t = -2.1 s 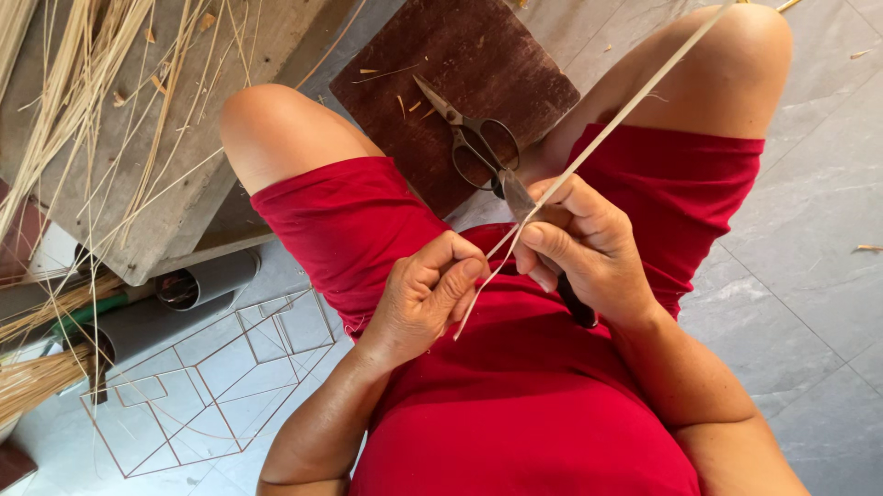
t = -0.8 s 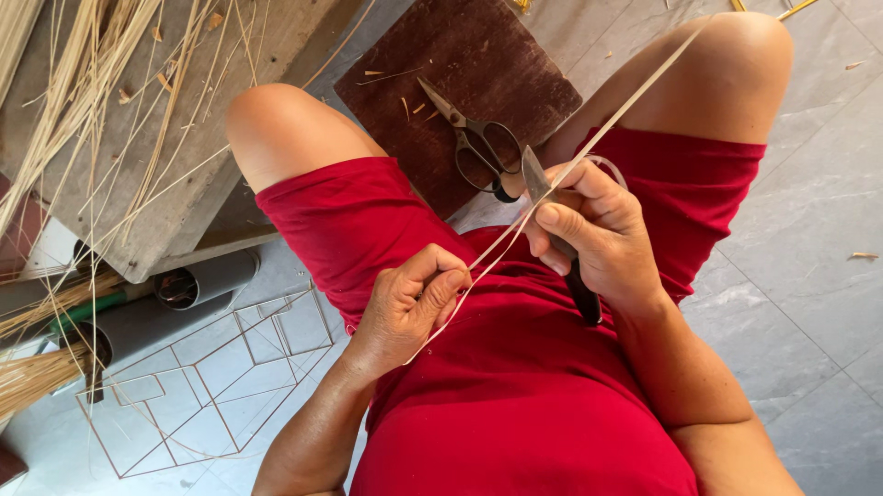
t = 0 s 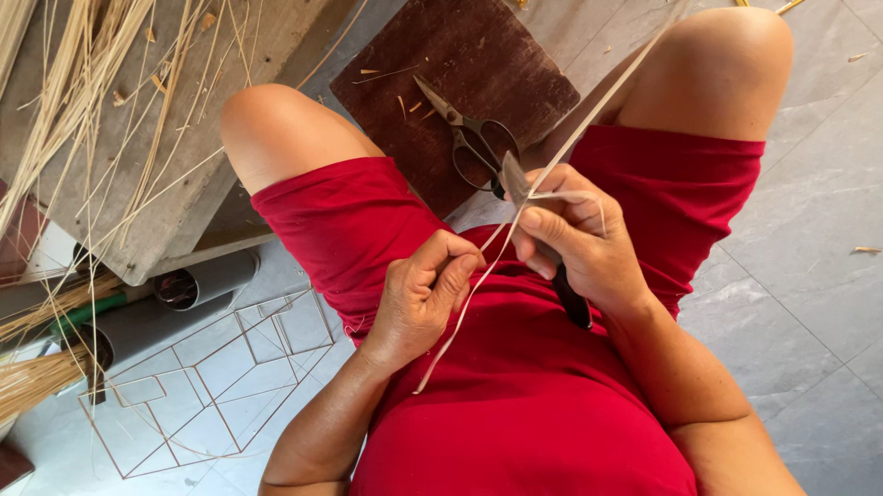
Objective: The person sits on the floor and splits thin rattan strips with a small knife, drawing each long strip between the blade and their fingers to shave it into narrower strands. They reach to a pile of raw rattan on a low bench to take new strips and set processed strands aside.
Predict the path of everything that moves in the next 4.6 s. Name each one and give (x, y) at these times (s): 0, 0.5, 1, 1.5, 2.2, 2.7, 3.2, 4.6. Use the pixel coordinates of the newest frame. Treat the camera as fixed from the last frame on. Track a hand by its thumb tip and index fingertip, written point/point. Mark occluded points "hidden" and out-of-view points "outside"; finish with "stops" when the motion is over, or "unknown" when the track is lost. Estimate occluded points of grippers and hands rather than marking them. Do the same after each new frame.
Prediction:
small black-handled knife: (545, 241) (570, 220) (541, 232) (551, 224) (535, 223) (547, 232) (823, 195) (557, 264)
long thin rattan strip: (568, 143) (572, 152) (526, 143) (531, 143) (516, 144) (528, 137) (511, 128) (592, 145)
curled rattan shaving: (586, 197) (619, 114) (609, 114) (624, 118) (588, 249) (540, 267) hidden hidden
left hand: (473, 257)/(474, 267) (458, 261)/(464, 273) (451, 244)/(446, 246) (450, 243)/(446, 248) (460, 238)/(466, 227) (456, 237)/(468, 248) (420, 252)/(431, 266) (496, 236)/(505, 254)
right hand: (535, 205)/(527, 188) (554, 182)/(545, 157) (521, 204)/(536, 130) (539, 190)/(538, 147) (519, 213)/(519, 163) (528, 206)/(519, 157) outside/(877, 108) (541, 246)/(523, 206)

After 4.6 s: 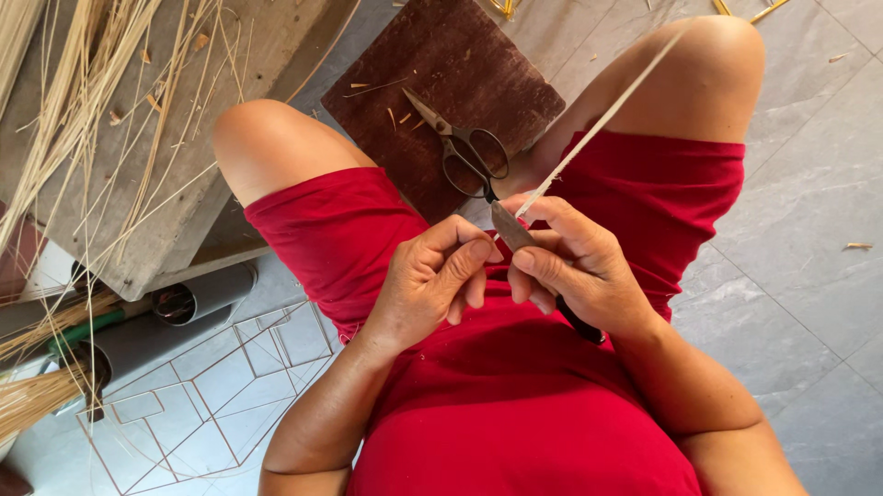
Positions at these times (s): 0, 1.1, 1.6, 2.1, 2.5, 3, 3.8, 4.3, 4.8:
small black-handled knife: (544, 270) (541, 267) (550, 257) (557, 246) (558, 246) (609, 208) (610, 193) (599, 186) (564, 203)
long thin rattan strip: (573, 153) (551, 163) (564, 151) (582, 152) (583, 153) (548, 180) (561, 157) (555, 147) (540, 141)
left hand: (482, 244)/(492, 261) (460, 260)/(467, 284) (469, 249)/(481, 255) (473, 237)/(482, 236) (463, 243)/(472, 243) (453, 243)/(459, 246) (444, 245)/(450, 248) (430, 255)/(445, 254) (422, 251)/(433, 254)
right hand: (527, 253)/(508, 214) (523, 243)/(510, 213) (544, 222)/(528, 183) (547, 220)/(536, 172) (545, 216)/(530, 184) (601, 179)/(589, 143) (595, 147)/(587, 127) (580, 144)/(569, 128) (544, 158)/(532, 140)

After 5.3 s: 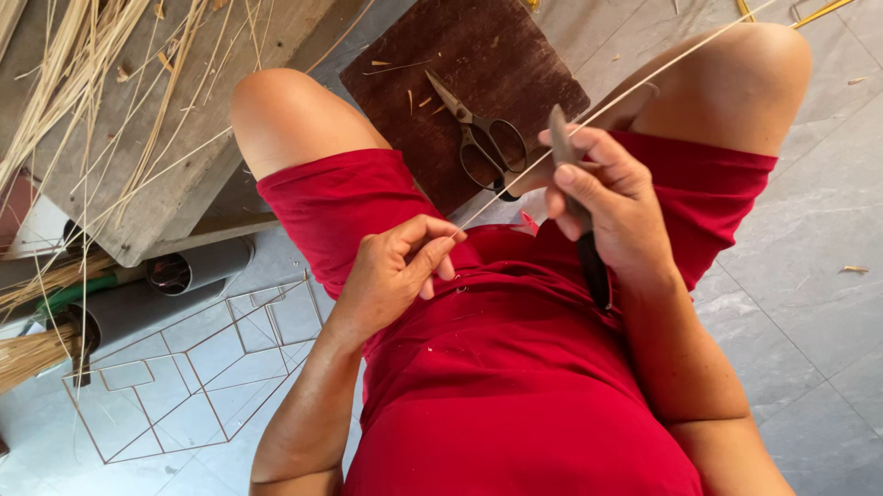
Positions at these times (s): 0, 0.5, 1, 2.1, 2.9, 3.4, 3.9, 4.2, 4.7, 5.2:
small black-handled knife: (578, 207) (604, 186) (581, 199) (526, 227) (563, 230) (561, 245) (589, 226) (591, 226) (529, 230) (535, 239)
long thin rattan strip: (579, 127) (582, 128) (577, 119) (534, 126) (574, 143) (564, 125) (582, 124) (569, 120) (542, 145) (547, 138)
left hand: (450, 237)/(462, 237) (450, 236)/(458, 238) (446, 234)/(456, 234) (442, 229)/(452, 229) (444, 224)/(447, 218) (456, 211)/(463, 210) (457, 215)/(462, 214) (461, 210)/(469, 207) (447, 228)/(456, 227) (454, 229)/(467, 238)
right hand: (555, 170)/(540, 140) (590, 141)/(580, 114) (559, 161)/(548, 135) (503, 191)/(489, 167) (542, 198)/(522, 150) (538, 231)/(539, 162) (567, 187)/(569, 129) (580, 194)/(580, 133) (508, 211)/(497, 179) (512, 205)/(498, 180)

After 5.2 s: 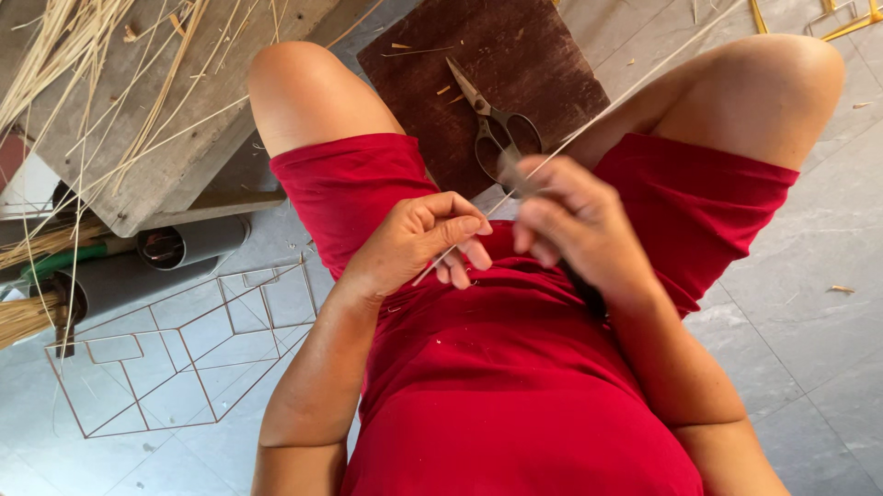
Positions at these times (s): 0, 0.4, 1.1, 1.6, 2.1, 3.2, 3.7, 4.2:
small black-handled knife: (552, 237) (590, 200) (548, 216) (552, 214) (681, 174) (721, 158) (672, 92) (657, 93)
long thin rattan strip: (573, 136) (579, 135) (578, 116) (588, 117) (514, 172) hidden hidden hidden
left hand: (471, 221)/(482, 231) (427, 239)/(432, 249) (427, 219)/(439, 220) (416, 226)/(424, 191) (392, 227)/(406, 225) outside unknown
right hand: (532, 201)/(519, 175) (577, 156)/(569, 137) (527, 174)/(516, 155) (539, 170)/(526, 151) (697, 114)/(694, 89) (743, 100)/(737, 61) (673, 22)/outside (652, 29)/(635, 6)

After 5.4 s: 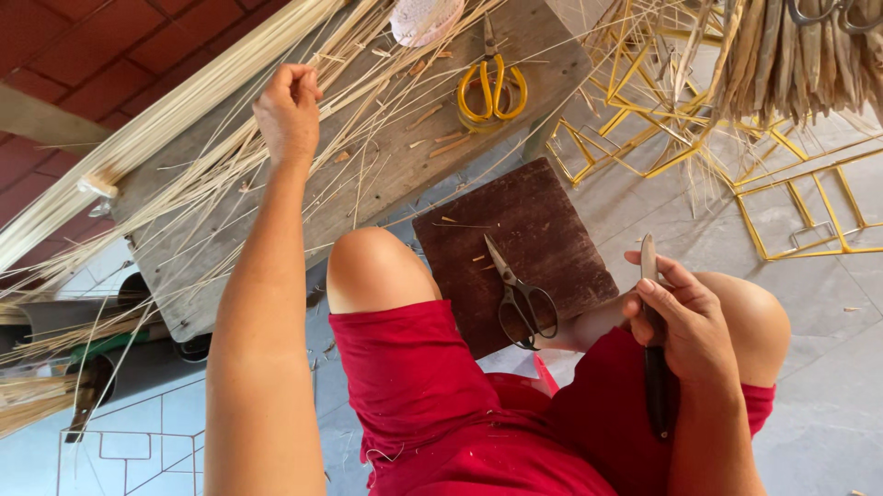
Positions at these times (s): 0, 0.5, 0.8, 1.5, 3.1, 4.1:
small black-handled knife: (653, 333) (653, 340) (651, 332) (656, 342) outside (602, 452)
long thin rattan strip: hidden hidden (246, 76) (501, 137) (570, 420) (588, 389)
left hand: (319, 38)/(319, 45) (303, 42)/(302, 49) (300, 14)/(286, 2) (496, 149)/(506, 143) (422, 426)/(426, 415) (467, 418)/(476, 408)
right hand: (645, 282)/(632, 257) (646, 288)/(631, 262) (642, 280)/(628, 256) (649, 291)/(636, 263) outside (591, 406)/(580, 370)

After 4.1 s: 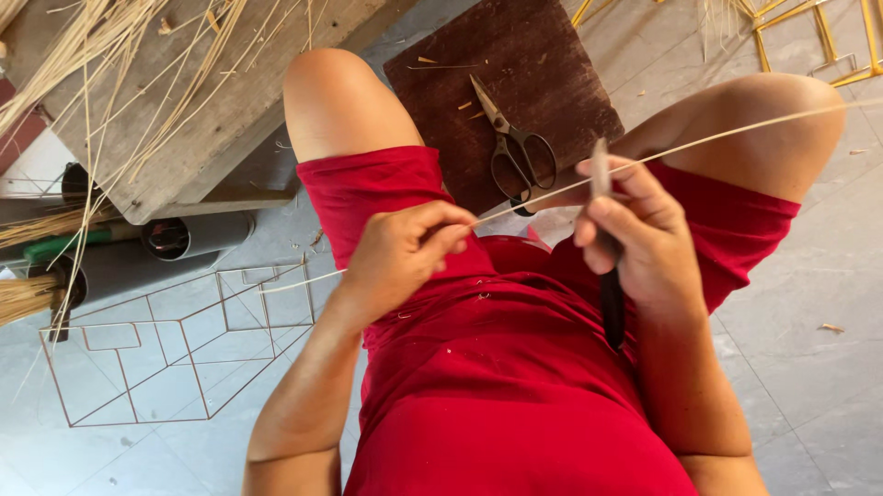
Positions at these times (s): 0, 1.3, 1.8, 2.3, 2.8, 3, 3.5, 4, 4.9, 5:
small black-handled knife: (607, 244) (564, 262) (560, 267) (564, 269) (602, 249) (618, 244) (542, 280) (586, 258) (599, 254) (592, 260)
long thin rattan strip: (593, 179) (623, 169) (620, 171) (626, 170) (626, 171) (626, 168) (599, 167) (610, 174) (606, 180) (604, 181)
left hand: (461, 229)/(470, 221) (481, 241)/(481, 238) (462, 251)/(462, 250) (466, 260)/(471, 250) (441, 257)/(444, 258) (434, 258)/(439, 258) (466, 251)/(471, 262) (443, 262)/(455, 270) (445, 261)/(452, 265) (448, 259)/(457, 261)
right hand: (596, 198)/(585, 165) (544, 234)/(529, 207) (539, 239)/(527, 211) (540, 239)/(526, 217) (591, 206)/(579, 184) (612, 196)/(601, 171) (514, 254)/(494, 226) (567, 221)/(555, 201) (586, 210)/(572, 191) (574, 216)/(560, 197)

